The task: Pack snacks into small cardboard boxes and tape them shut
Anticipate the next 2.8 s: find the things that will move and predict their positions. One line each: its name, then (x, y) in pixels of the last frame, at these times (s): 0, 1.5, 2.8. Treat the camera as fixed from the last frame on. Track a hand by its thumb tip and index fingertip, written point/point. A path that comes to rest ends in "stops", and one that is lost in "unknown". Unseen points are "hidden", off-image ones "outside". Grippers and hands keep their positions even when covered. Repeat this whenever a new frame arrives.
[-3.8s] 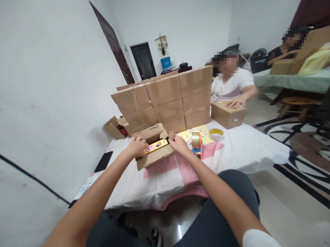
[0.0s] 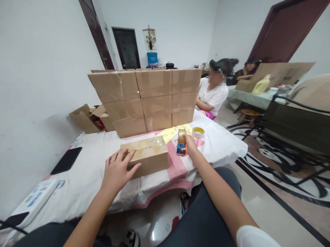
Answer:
orange and blue tape dispenser: (181, 143) (179, 143) (188, 140)
left hand: (137, 163)/(134, 150) (137, 163)/(134, 151) (191, 150)/(189, 155)
right hand: (183, 135)/(184, 134) (180, 133)/(180, 137) (193, 128)/(190, 134)

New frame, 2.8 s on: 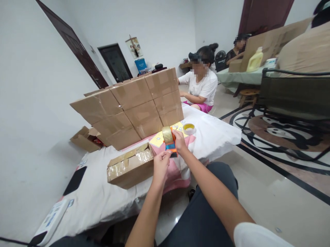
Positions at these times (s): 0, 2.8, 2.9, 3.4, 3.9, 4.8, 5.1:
orange and blue tape dispenser: (170, 141) hidden (181, 135) (171, 142) (171, 139) stops
left hand: (172, 150)/(173, 156) (177, 168)/(175, 177) (179, 169)/(179, 174) (154, 167)/(155, 161) (137, 168)/(137, 161) (115, 172)/(104, 166) (132, 170)/(134, 163)

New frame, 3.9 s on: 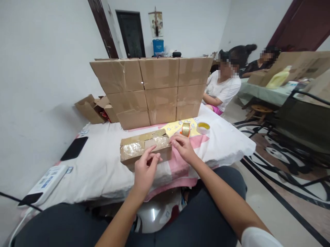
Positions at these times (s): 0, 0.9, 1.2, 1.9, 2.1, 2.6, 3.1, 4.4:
small cardboard box: (144, 149) (145, 149) (145, 148) (146, 148) (144, 150) (184, 130) (228, 116) hidden
left hand: (159, 154)/(157, 146) (135, 152)/(128, 144) (149, 155)/(153, 148) (153, 156)/(154, 144) (150, 158)/(154, 148) (150, 159)/(152, 147) (148, 150)/(149, 149) (102, 118)/(82, 114)
right hand: (172, 140)/(170, 144) (149, 134)/(151, 139) (150, 136)/(152, 140) (163, 155)/(161, 129) (164, 165)/(164, 132) (197, 155)/(203, 126) (226, 125)/(240, 118) (102, 122)/(101, 119)

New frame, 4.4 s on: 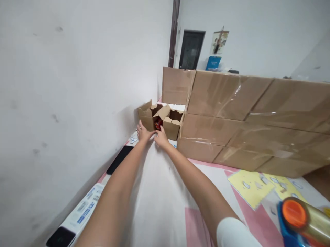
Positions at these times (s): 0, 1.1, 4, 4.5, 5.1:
small cardboard box: (147, 117) (182, 176) outside outside outside
red snack bag: (158, 124) (192, 206) hidden hidden hidden
left hand: (154, 132)/(139, 122) (169, 230)/(139, 183) outside/(207, 217) outside/(224, 244) outside
right hand: (154, 138)/(153, 133) outside outside outside outside

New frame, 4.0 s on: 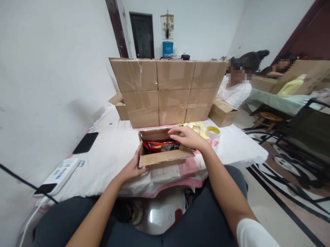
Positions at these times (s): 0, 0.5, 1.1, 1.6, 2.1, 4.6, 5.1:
orange and blue tape dispenser: (196, 130) (196, 130) (196, 130) (196, 130) (196, 130) (215, 137) (199, 145)
small cardboard box: (164, 148) (164, 147) (164, 148) (165, 150) (164, 150) (151, 148) (151, 148)
left hand: (148, 167)/(141, 144) (148, 166)/(140, 144) (143, 153)/(144, 148) (144, 151)/(148, 150) (158, 156)/(159, 147) (202, 153)/(197, 160) (196, 156)/(193, 161)
right hand: (172, 136)/(168, 135) (179, 143)/(177, 144) (182, 132)/(177, 131) (181, 134)/(178, 138) (201, 130)/(204, 125) (227, 126)/(214, 132) (206, 132)/(204, 136)

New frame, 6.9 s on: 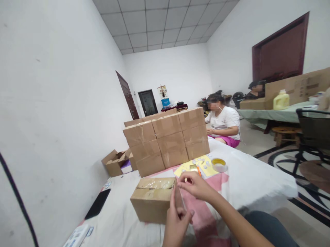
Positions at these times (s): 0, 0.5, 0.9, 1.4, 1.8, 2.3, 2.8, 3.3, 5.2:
small cardboard box: (154, 199) (159, 198) (163, 198) (164, 199) (162, 200) (162, 200) (159, 199) (159, 201) (153, 200)
left hand: (191, 208)/(175, 189) (162, 199)/(157, 183) (163, 203)/(153, 185) (164, 207)/(162, 194) (164, 206)/(163, 194) (163, 205)/(162, 196) (164, 198)/(161, 184) (164, 198)/(160, 184) (159, 201)/(158, 186)
right hand: (181, 186)/(180, 190) (176, 174)/(178, 179) (155, 184)/(160, 186) (159, 185)/(160, 186) (160, 185)/(165, 177) (189, 154)/(190, 156) (208, 163)/(206, 163) (209, 164)/(209, 164) (182, 182)/(181, 182)

